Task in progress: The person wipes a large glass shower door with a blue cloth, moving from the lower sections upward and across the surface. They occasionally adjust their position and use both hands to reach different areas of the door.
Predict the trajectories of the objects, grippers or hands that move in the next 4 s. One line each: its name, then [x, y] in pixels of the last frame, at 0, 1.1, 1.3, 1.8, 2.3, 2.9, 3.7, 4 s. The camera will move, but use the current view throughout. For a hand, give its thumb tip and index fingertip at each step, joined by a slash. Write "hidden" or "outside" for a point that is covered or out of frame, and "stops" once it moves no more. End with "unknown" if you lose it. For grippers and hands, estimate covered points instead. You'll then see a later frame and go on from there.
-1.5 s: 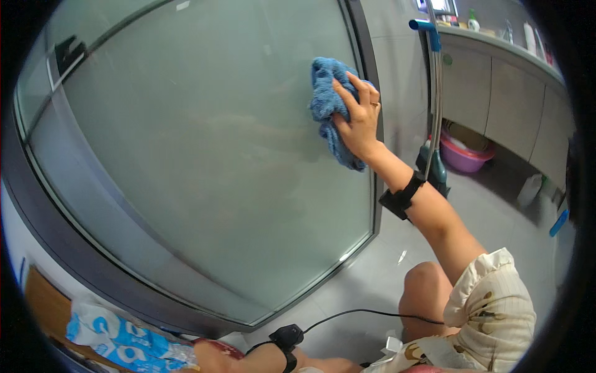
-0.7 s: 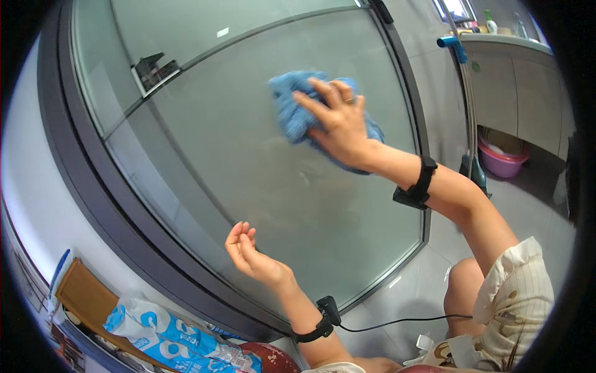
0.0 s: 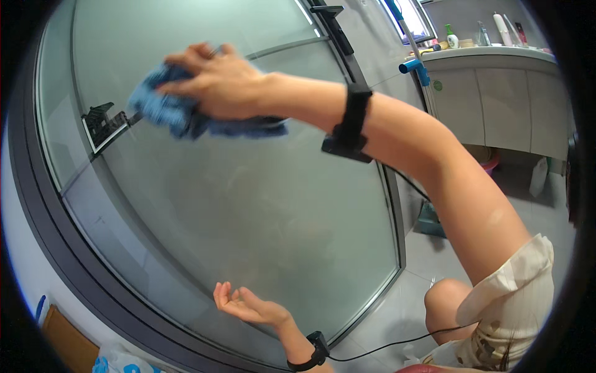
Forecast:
blue cleaning cloth: [186, 107] [168, 92] [95, 166] [157, 257] [345, 134] [221, 259] [154, 304] [149, 266]
left hand: [239, 292]/[223, 285] [206, 309]/[195, 307] [199, 316]/[185, 312] [207, 309]/[179, 307] [242, 288]/[213, 280] [238, 299]/[232, 269] [169, 303]/[149, 302] [165, 263]/[140, 260]
right hand: [196, 98]/[161, 95] [150, 74]/[140, 53] [91, 169]/[68, 165] [171, 277]/[148, 279] [348, 129]/[336, 106] [226, 278]/[209, 246] [384, 126]/[377, 112] [479, 156]/[470, 125]

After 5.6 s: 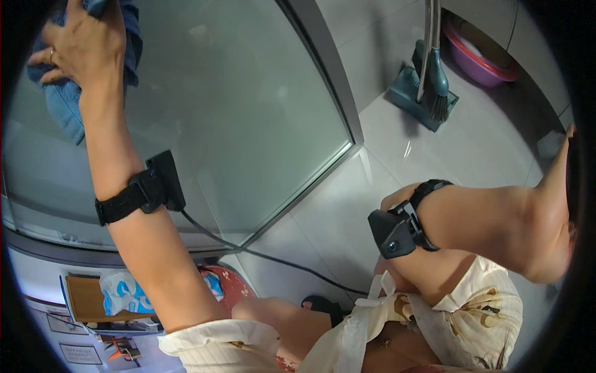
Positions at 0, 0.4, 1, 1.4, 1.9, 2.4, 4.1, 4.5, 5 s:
blue cleaning cloth: [74, 65] [228, 65] [275, 142] [206, 212] [182, 237] [267, 119] [119, 238] [193, 246] [258, 234]

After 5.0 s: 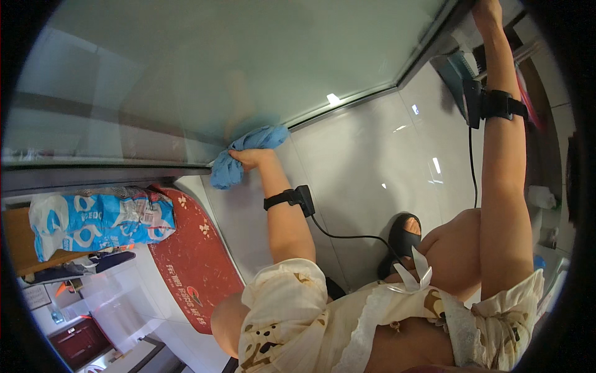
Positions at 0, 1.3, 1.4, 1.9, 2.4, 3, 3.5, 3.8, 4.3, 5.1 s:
blue cleaning cloth: [242, 152] [268, 62] [189, 69] hidden hidden hidden hidden hidden hidden hidden
left hand: [228, 149]/[228, 156] [219, 53]/[241, 37] [137, 59]/[157, 39] unknown

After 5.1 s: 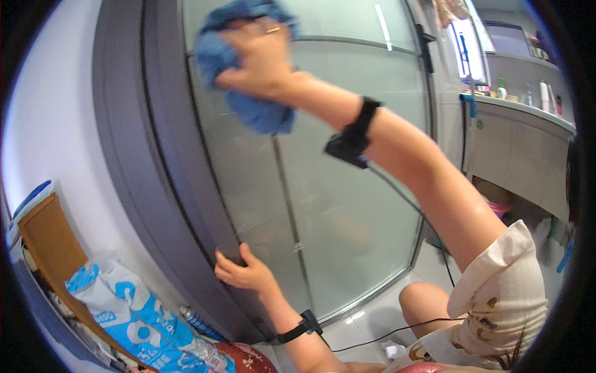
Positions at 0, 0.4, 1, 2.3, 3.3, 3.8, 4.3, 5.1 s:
blue cleaning cloth: [244, 63] [252, 57] [380, 93] [417, 145] [394, 270] [395, 207] [372, 194] [371, 290]
left hand: [241, 243]/[216, 252] [231, 248]/[208, 256] [216, 255]/[197, 261] [209, 250]/[187, 261] [203, 248]/[180, 259] [209, 246]/[186, 257] [212, 246]/[190, 257] [212, 248]/[192, 259]
right hand: [226, 79]/[220, 39] [242, 68]/[220, 43] [375, 71]/[381, 44] [418, 97]/[431, 84] [401, 259]/[405, 261] [403, 192]/[415, 191] [376, 149]/[395, 126] [375, 280]/[378, 279]

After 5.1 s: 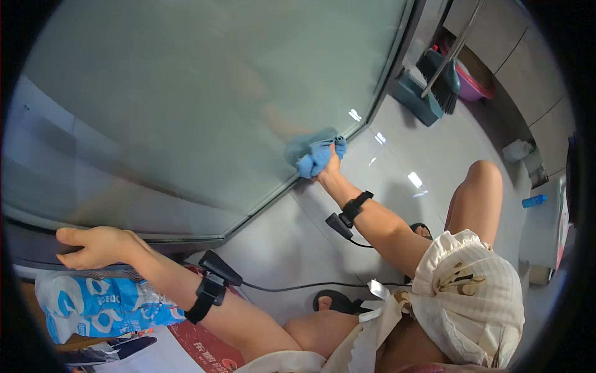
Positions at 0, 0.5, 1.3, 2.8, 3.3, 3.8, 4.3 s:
blue cleaning cloth: [319, 156] [336, 39] outside [54, 72] [185, 198] [227, 212] hidden
left hand: [59, 233]/[63, 248] [71, 225]/[69, 238] [70, 223]/[68, 238] [68, 217]/[63, 232] [65, 259]/[60, 225] [70, 262]/[60, 224] [75, 269]/[64, 216]
right hand: [323, 141]/[326, 139] [332, 23]/[372, 8] [205, 3]/outside unknown

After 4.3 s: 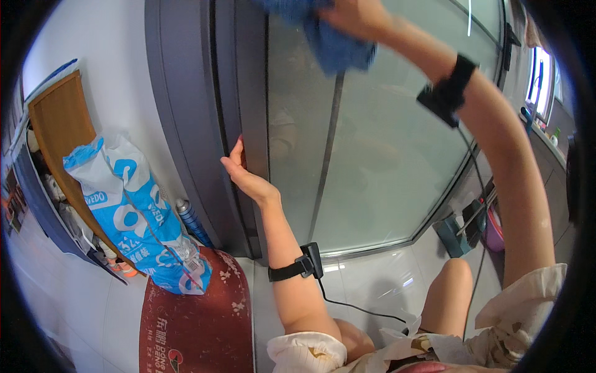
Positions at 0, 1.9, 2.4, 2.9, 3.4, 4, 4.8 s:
blue cleaning cloth: [321, 26] hidden [268, 221] [285, 238] [399, 203] [377, 246] [323, 251]
left hand: [220, 160]/[243, 133] [444, 110]/[418, 77] unknown

